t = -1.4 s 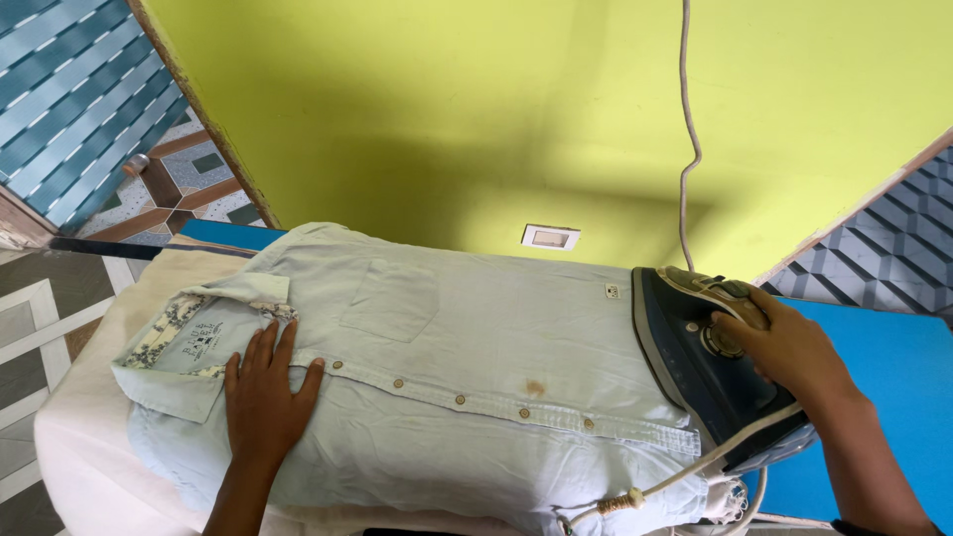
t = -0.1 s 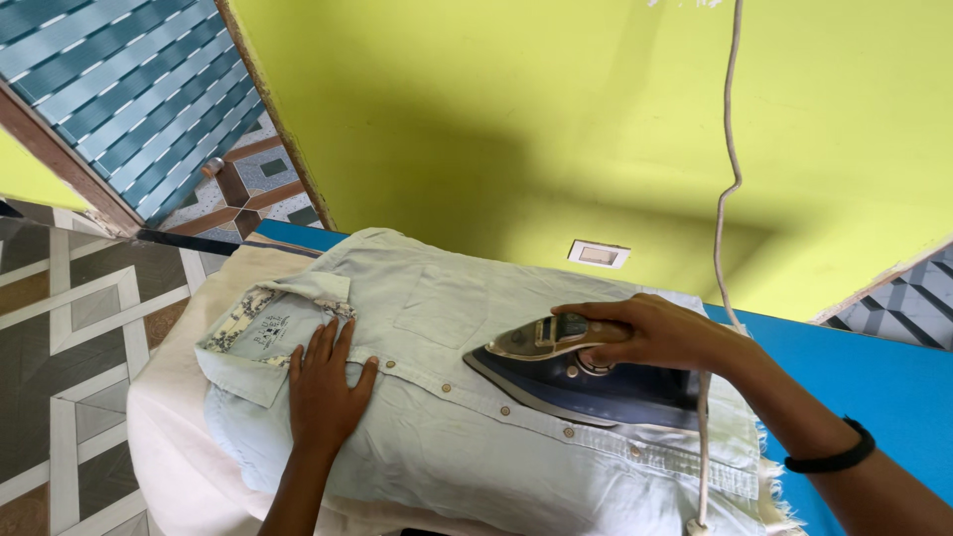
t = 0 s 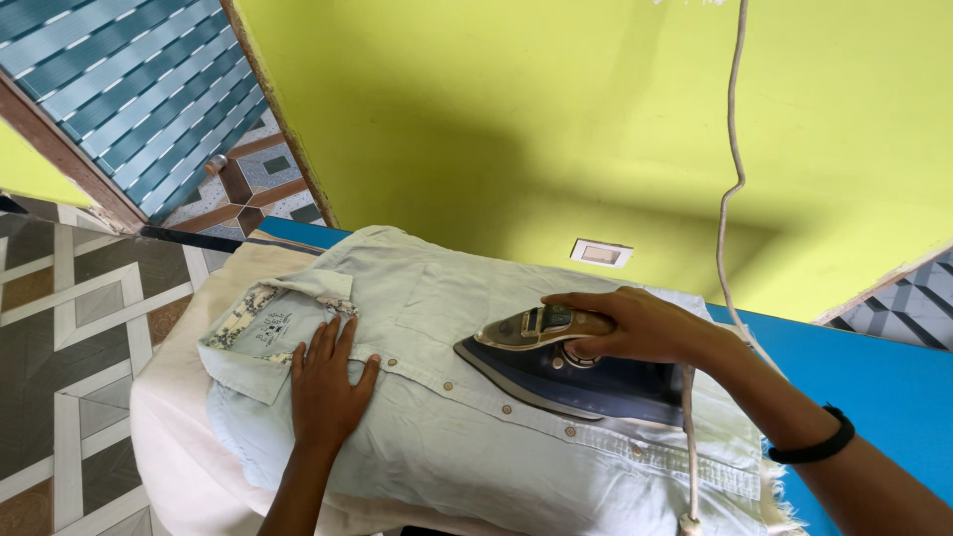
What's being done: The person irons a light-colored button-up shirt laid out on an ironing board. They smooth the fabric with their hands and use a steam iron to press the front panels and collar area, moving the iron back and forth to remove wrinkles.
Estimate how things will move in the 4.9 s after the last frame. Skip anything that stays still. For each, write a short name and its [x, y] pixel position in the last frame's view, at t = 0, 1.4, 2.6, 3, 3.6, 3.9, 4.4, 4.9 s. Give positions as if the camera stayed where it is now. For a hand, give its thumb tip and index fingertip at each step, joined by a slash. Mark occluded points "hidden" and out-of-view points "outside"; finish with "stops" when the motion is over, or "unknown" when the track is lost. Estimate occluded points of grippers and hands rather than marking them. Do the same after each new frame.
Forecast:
dark blue steam iron: [581, 365] outside outside stops
pale blue button-up shirt: [462, 395] [462, 395] [462, 395] [462, 395] [496, 365] [518, 367] [543, 342] [554, 353]
left hand: [374, 359]/[349, 319] [372, 351]/[347, 310] [368, 346]/[348, 307] [350, 340]/[327, 320] [348, 330]/[334, 325] [374, 288]/[357, 286] [446, 242]/[430, 241] [449, 270]/[434, 253]
right hand: [567, 350]/[544, 298] outside outside [698, 413]/[769, 389] [682, 373]/[703, 364] [711, 338]/[724, 338] [756, 279]/[767, 282] [706, 326]/[758, 282]

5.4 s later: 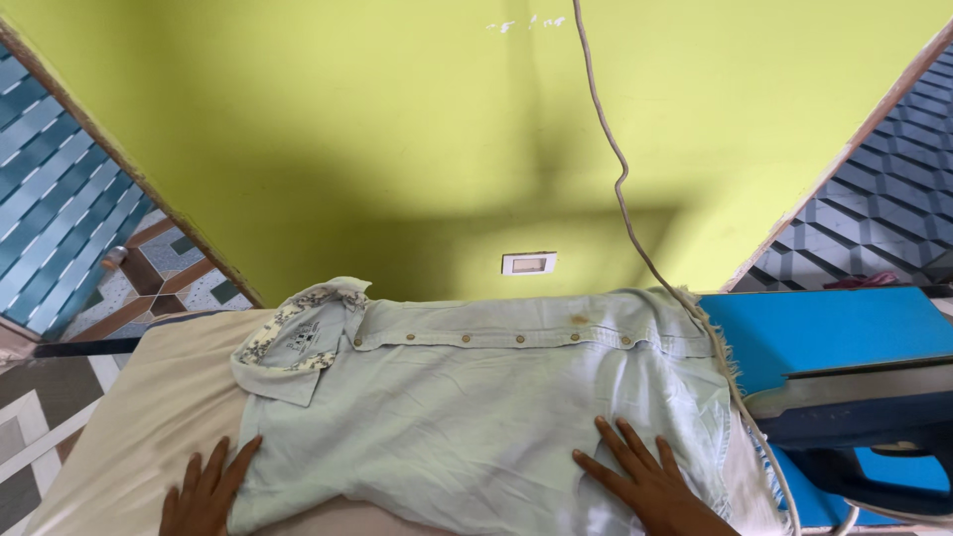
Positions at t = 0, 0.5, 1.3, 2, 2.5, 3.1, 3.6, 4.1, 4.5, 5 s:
pale blue button-up shirt: [484, 402] [477, 373] [470, 408] [476, 410] [468, 398] [473, 404] [478, 406] [495, 403] [499, 393] [513, 400]
beige fringed cloth: [164, 417] [164, 417] [171, 432] [188, 420] [199, 388] [201, 414] [161, 392] [196, 389] [360, 461] [360, 461]
left hand: [279, 516]/[259, 435] [251, 466]/[235, 442] [174, 431]/[138, 442] [240, 374]/[238, 347] [237, 391]/[214, 360] [180, 405]/[164, 396] [179, 298]/[167, 299] [238, 327]/[230, 317] [305, 346]/[270, 335] [303, 341]/[308, 337]
right hand: [625, 522]/[576, 458] [617, 424]/[610, 395] [649, 414]/[691, 389] [666, 406]/[694, 393] [667, 414]/[697, 392] [671, 421]/[703, 397] [678, 430]/[704, 407] [693, 435]/[718, 412] [683, 425]/[734, 397] [572, 496]/[575, 439]

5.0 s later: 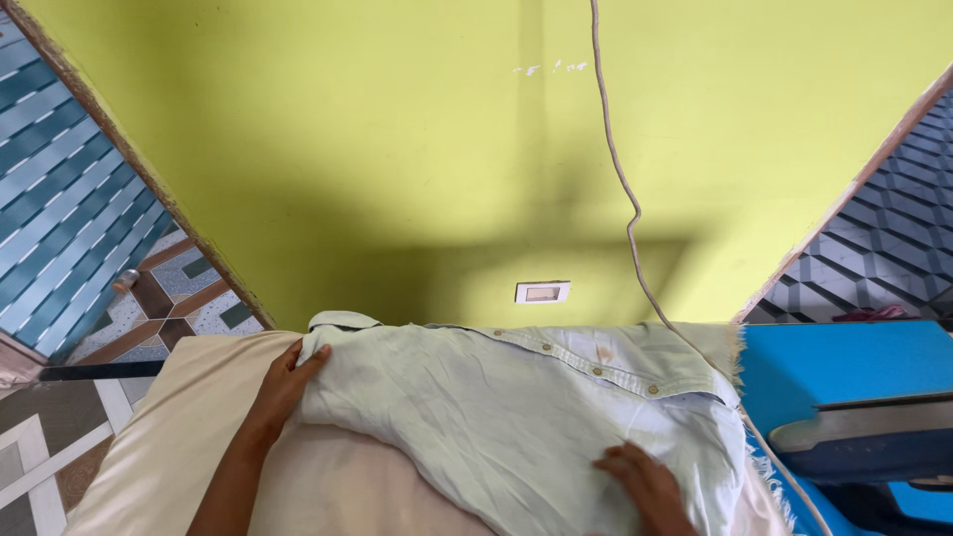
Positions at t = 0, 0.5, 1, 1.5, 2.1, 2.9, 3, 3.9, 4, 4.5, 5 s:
pale blue button-up shirt: [529, 417] [550, 410] [537, 366] [538, 358] [503, 312] [455, 260] [482, 367] [489, 423] [488, 409] [498, 416] [503, 427]
left hand: [327, 350]/[328, 347] [341, 381]/[346, 359] [362, 377]/[361, 342] [336, 267]/[342, 260] [332, 314]/[356, 306] [137, 315]/[104, 246] [150, 468]/[133, 367] [336, 371]/[318, 376] [282, 336]/[278, 348] [302, 384]/[304, 390] [283, 474]/[272, 475]
right hand: [590, 515]/[592, 456] outside/[585, 495] [666, 385]/[651, 378] [632, 375]/[630, 371] [582, 264]/[565, 258] [824, 280]/[833, 231] [755, 413]/[736, 371] [646, 490]/[627, 464] [663, 479]/[646, 449] [713, 519]/[707, 497] [690, 509]/[688, 512]

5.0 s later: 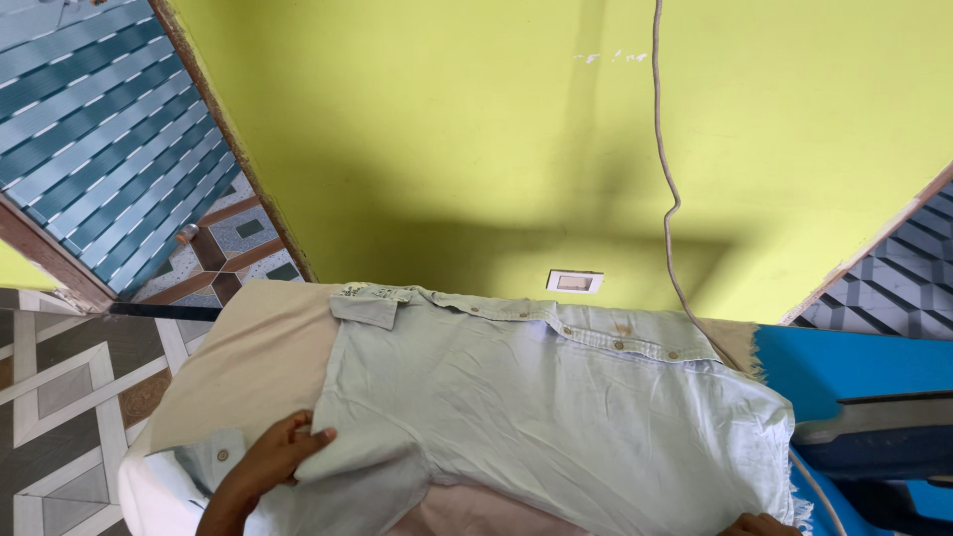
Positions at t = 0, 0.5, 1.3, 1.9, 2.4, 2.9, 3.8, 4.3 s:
dark blue steam iron: [886, 454] [886, 454] [886, 454] [886, 454] [886, 454] [868, 362] [504, 418] [462, 401]
left hand: [332, 429]/[318, 431] [309, 510]/[304, 512] [401, 373]/[383, 336] [395, 401]/[375, 363] [392, 402]/[377, 363] [368, 410]/[366, 381] [335, 401]/[334, 372] [328, 403]/[330, 373]
right hand: [719, 510]/[717, 513] outside [664, 392]/[680, 360] [724, 490]/[774, 470] [944, 509]/[946, 508] [893, 388]/[902, 372] [480, 396]/[518, 396] [433, 384]/[465, 370]

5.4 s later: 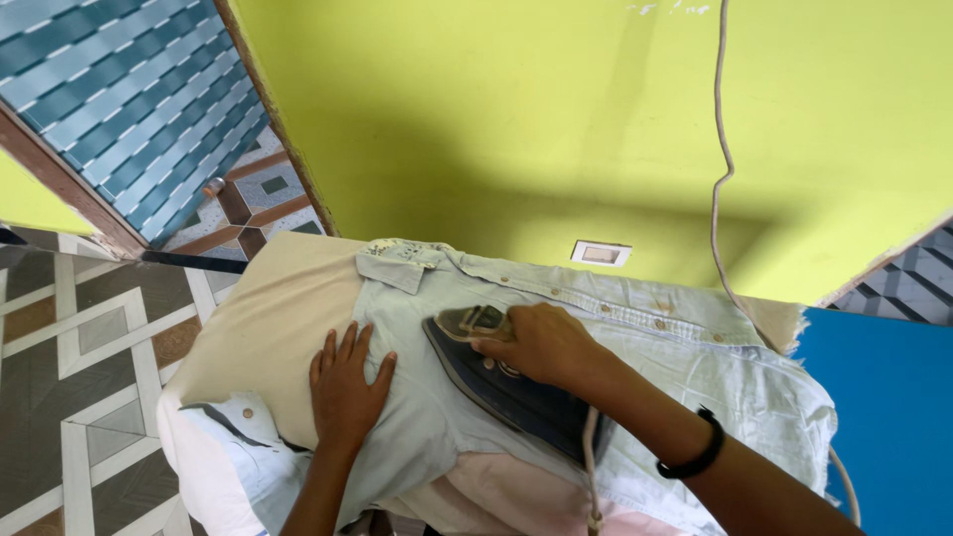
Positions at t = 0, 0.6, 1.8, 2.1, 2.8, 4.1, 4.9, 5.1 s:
dark blue steam iron: [514, 380] [592, 401] [652, 423] [654, 427] [619, 414] [556, 404] [571, 365] [591, 391]
left hand: [393, 357]/[366, 324] [400, 356]/[372, 320] [474, 351]/[433, 304] [475, 355]/[436, 308] [472, 354]/[434, 309] [421, 335]/[400, 300] [462, 348]/[438, 310] [464, 350]/[441, 310]
right hand: [476, 344]/[521, 344] [560, 357]/[605, 362] [626, 370]/[670, 385] [630, 378]/[671, 391] [593, 368]/[633, 380] [525, 386]/[562, 374] [535, 312]/[579, 336] [560, 340]/[603, 352]

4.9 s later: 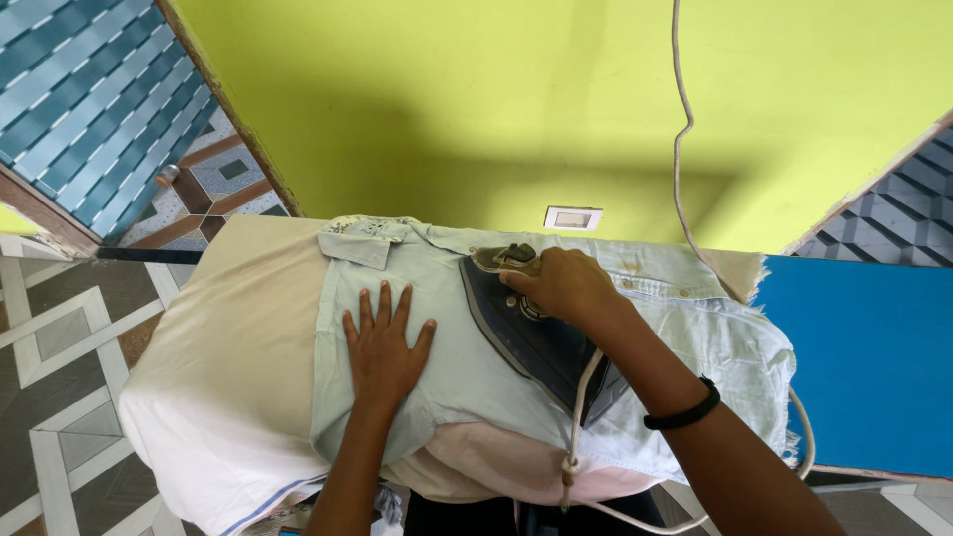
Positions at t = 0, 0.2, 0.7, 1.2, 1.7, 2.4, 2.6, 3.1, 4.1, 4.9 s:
dark blue steam iron: [539, 331] [558, 354] [610, 370] [667, 415] [685, 404] [709, 405] [732, 419] [766, 422] [784, 414] [643, 397]
left hand: [432, 323]/[406, 286] [435, 324]/[409, 285] [507, 343]/[484, 292] [524, 355]/[502, 301] [555, 353]/[511, 297] [587, 371]/[541, 304] [587, 370]/[542, 303] [586, 371]/[541, 305] [614, 396]/[560, 323] [445, 339]/[441, 303]
right hand: [502, 280]/[546, 302] [527, 306]/[570, 316] [577, 316]/[622, 338] [649, 376]/[693, 399] [668, 365]/[715, 400] [696, 358]/[741, 399] [724, 369]/[770, 416] [760, 375]/[804, 420] [776, 359]/[820, 409] [621, 397]/[647, 382]

